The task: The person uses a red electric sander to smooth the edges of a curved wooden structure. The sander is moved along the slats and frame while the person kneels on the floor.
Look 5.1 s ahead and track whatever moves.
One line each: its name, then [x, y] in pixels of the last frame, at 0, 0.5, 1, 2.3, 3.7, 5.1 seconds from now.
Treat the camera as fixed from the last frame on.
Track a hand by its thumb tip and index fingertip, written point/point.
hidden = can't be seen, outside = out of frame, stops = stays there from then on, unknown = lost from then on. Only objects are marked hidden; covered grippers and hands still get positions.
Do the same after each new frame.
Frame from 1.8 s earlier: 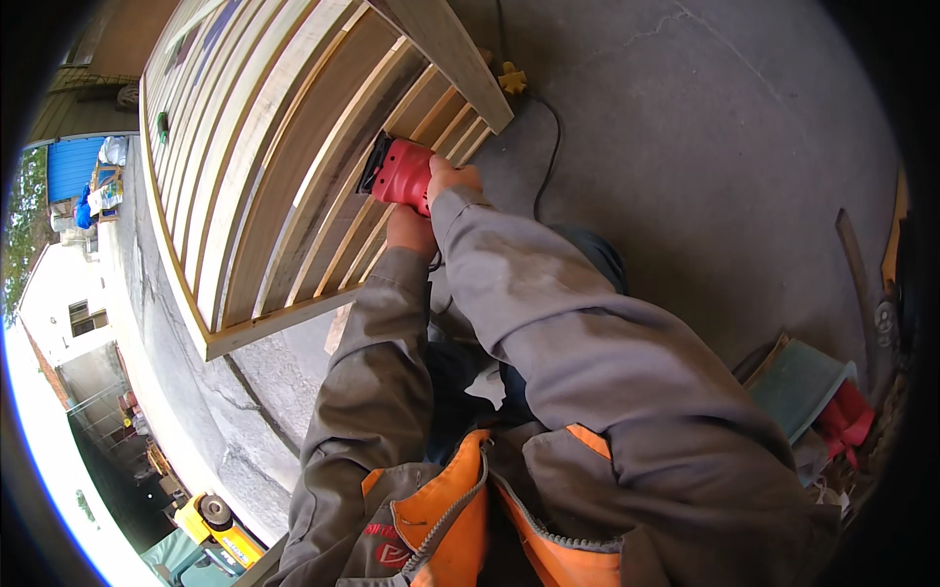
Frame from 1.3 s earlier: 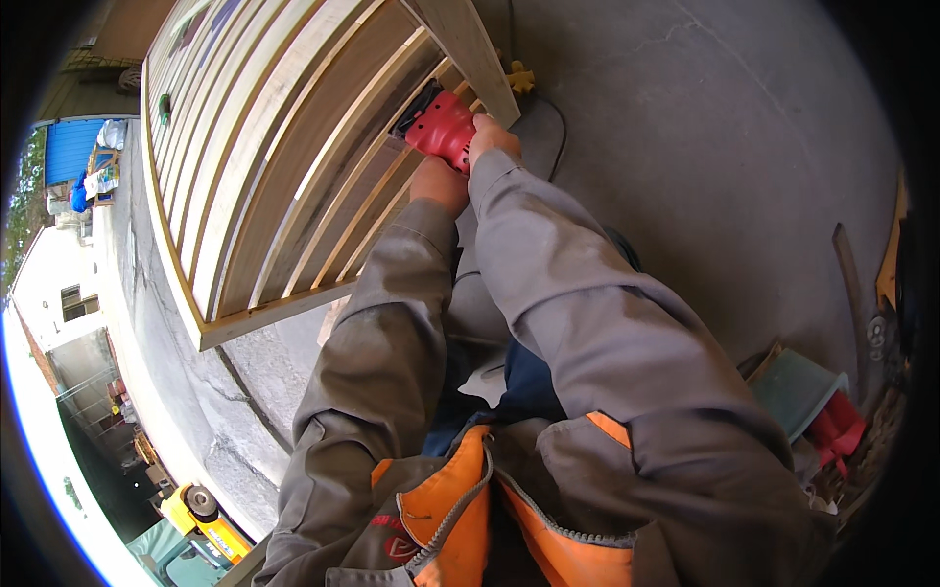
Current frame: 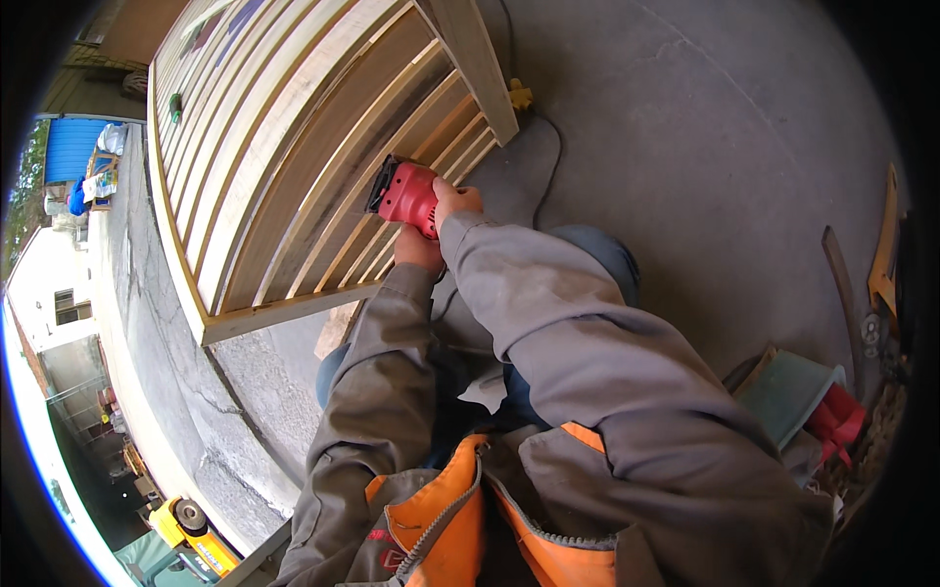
red electric sander: [407, 195] [407, 210] [423, 208] [462, 161] [400, 231] [455, 145]
left hand: [452, 231]/[424, 224] [445, 246]/[419, 240] [457, 242]/[434, 238] [485, 202]/[467, 196] [402, 248]/[412, 243] [477, 189]/[458, 181]
right hand: [436, 175]/[448, 189] [438, 196]/[446, 208] [452, 193]/[457, 203] [494, 154]/[493, 166] [423, 218]/[431, 226] [489, 136]/[491, 153]

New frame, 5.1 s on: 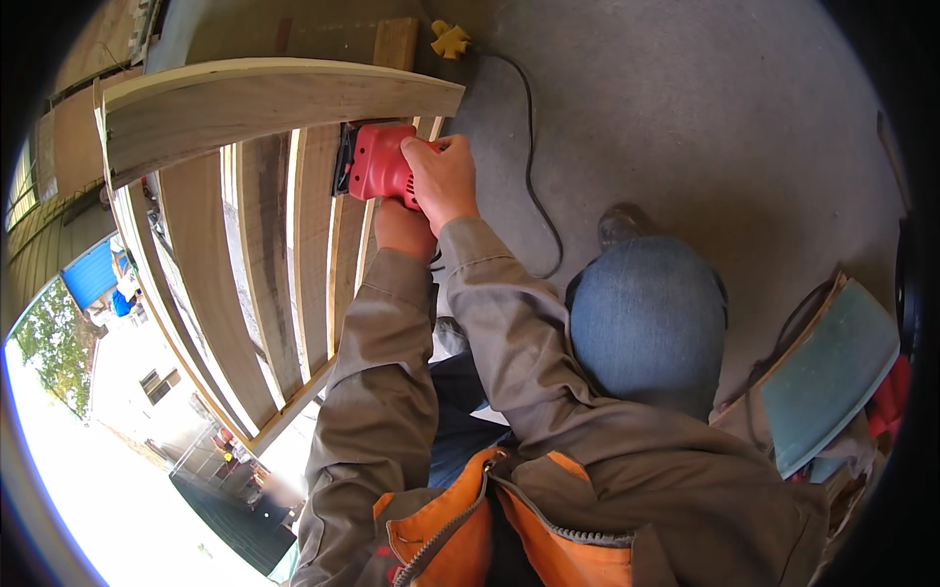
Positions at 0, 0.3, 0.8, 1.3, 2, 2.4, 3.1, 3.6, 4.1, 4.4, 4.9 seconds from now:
red electric sander: [382, 163] [381, 167] [379, 260] [370, 315] [369, 266] [381, 221] [378, 265] [374, 310] [380, 276] [387, 251] [399, 212]
left hand: [434, 197]/[410, 193] [439, 200]/[413, 194] [431, 283]/[402, 265] [374, 318]/[385, 304] [425, 290]/[394, 272] [437, 254]/[413, 247] [427, 291]/[401, 276] [372, 316]/[383, 299] [415, 288]/[403, 277] [441, 280]/[408, 265] [446, 242]/[421, 236]
right hand: [408, 141]/[429, 149] [401, 150]/[428, 154] [382, 256]/[404, 257] [368, 328]/[393, 314] [367, 270]/[398, 266] [380, 223]/[415, 222] [371, 274]/[401, 269] [367, 321]/[396, 302] [375, 283]/[404, 272] [388, 250]/[414, 249] [401, 206]/[426, 208]

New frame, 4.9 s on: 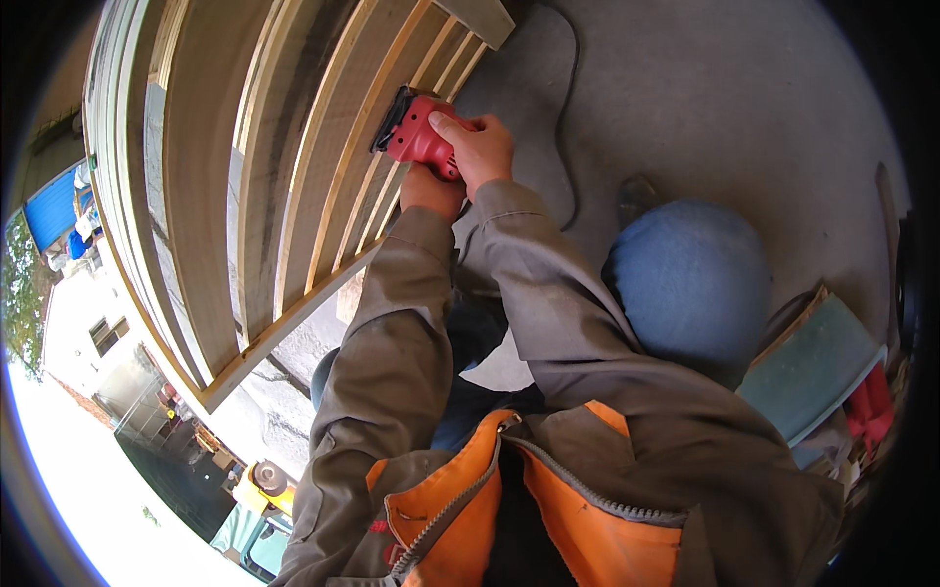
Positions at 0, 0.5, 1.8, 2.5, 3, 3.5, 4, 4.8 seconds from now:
red electric sander: [420, 132] [369, 217] [416, 115] [398, 189] [381, 236] [416, 167] [434, 129] [463, 73]
left hand: [463, 175]/[433, 166] [368, 233]/[377, 217] [462, 163]/[432, 150] [407, 186]/[414, 191] [394, 226]/[395, 223] [421, 161]/[422, 160] [447, 117]/[446, 115] [474, 55]/[472, 64]
right hand: [432, 120]/[454, 132] [365, 226]/[401, 217] [428, 102]/[454, 115] [413, 186]/[430, 187] [397, 253]/[404, 234] [426, 183]/[447, 171] [462, 137]/[477, 134] [504, 82]/[496, 82]

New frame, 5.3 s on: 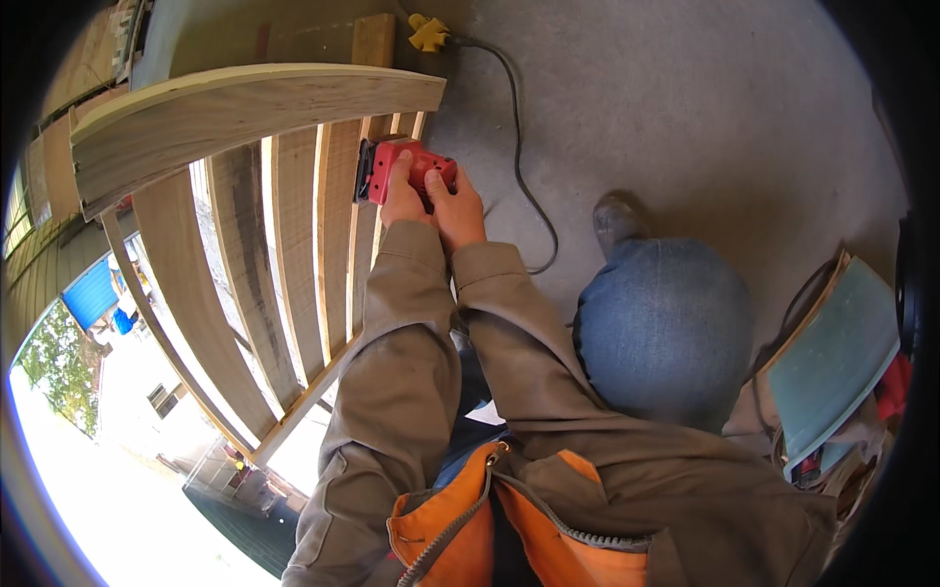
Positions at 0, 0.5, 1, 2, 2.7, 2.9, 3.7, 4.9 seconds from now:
red electric sander: [401, 172] [394, 208] [399, 191] [405, 170] [406, 153] [404, 152] [392, 204] [384, 255]
left hand: [399, 154]/[408, 156] [390, 189]/[402, 186] [396, 173]/[408, 171] [403, 149]/[417, 148] [405, 130]/[424, 131] [405, 127]/[425, 131] [390, 187]/[401, 186] [382, 243]/[394, 242]
right hand: [428, 173]/[435, 165] [418, 206]/[423, 198] [422, 190]/[435, 183] [429, 168]/[454, 158] [431, 151]/[462, 144] [431, 150]/[461, 143] [415, 204]/[425, 201] [401, 260]/[411, 256]

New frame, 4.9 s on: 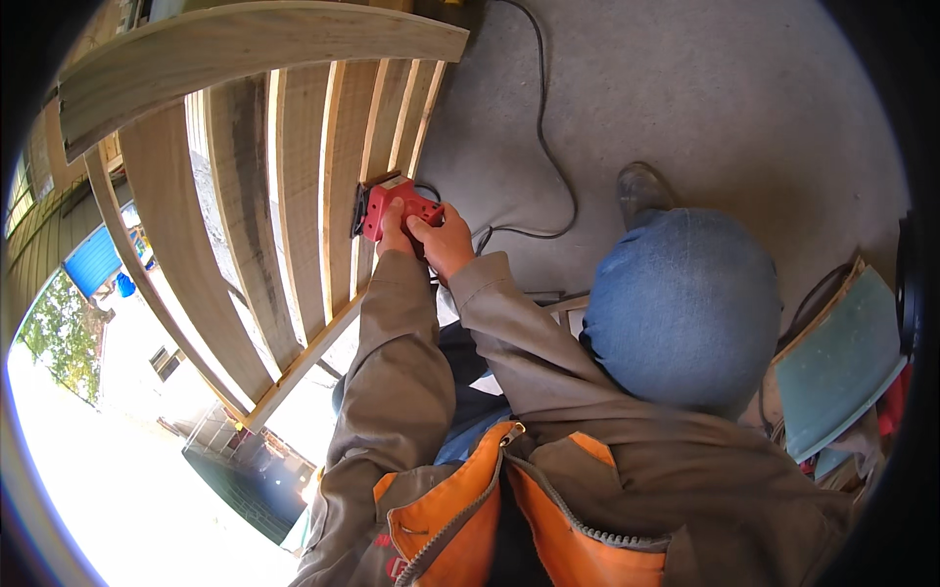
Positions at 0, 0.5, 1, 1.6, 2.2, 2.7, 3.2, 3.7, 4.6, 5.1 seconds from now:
red electric sander: [394, 211] [409, 108] [410, 117] [407, 154] [397, 263] [397, 230] [413, 171] [425, 186] [412, 239] [407, 254]
left hand: [392, 198]/[404, 198] [409, 91]/[426, 96] [414, 98]/[428, 101] [416, 142]/[419, 144] [404, 256]/[403, 256] [406, 227]/[406, 227] [431, 167]/[427, 173] [442, 195]/[432, 204] [427, 241]/[422, 243] [420, 254]/[417, 256]
right hand: [411, 217]/[422, 213] [437, 109]/[476, 102] [438, 112]/[471, 108] [436, 151]/[457, 151] [415, 264]/[434, 258] [418, 232]/[437, 229] [441, 170]/[454, 172] [452, 197]/[462, 196] [431, 248]/[446, 243] [425, 261]/[441, 254]

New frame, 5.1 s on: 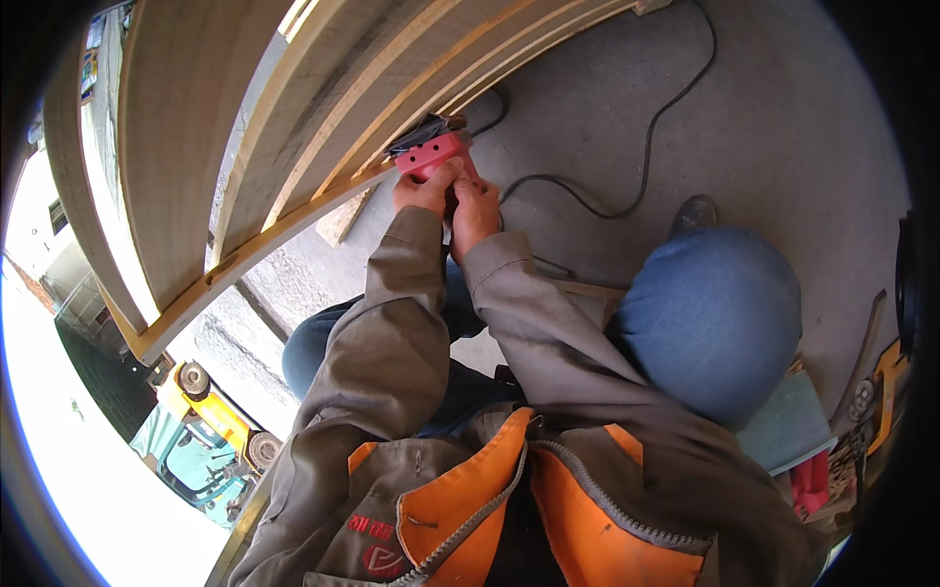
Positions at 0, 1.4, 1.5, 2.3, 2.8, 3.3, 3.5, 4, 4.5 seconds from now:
red electric sander: [432, 154] [429, 145] [442, 130] [517, 95] [470, 122] [404, 162] [410, 156] [482, 87] [554, 48]
left hand: [452, 162]/[437, 162] [440, 148]/[429, 149] [459, 134]/[450, 133] [538, 116]/[493, 113] [490, 135]/[465, 137] [414, 166]/[410, 167] [418, 157]/[412, 157] [496, 93]/[485, 96] [579, 57]/[555, 56]
right hand: [459, 173]/[468, 174] [455, 160]/[474, 160] [474, 146]/[492, 148] [538, 121]/[533, 125] [496, 145]/[503, 153] [427, 177]/[449, 180] [433, 170]/[454, 175] [520, 106]/[534, 122] [586, 74]/[586, 94]

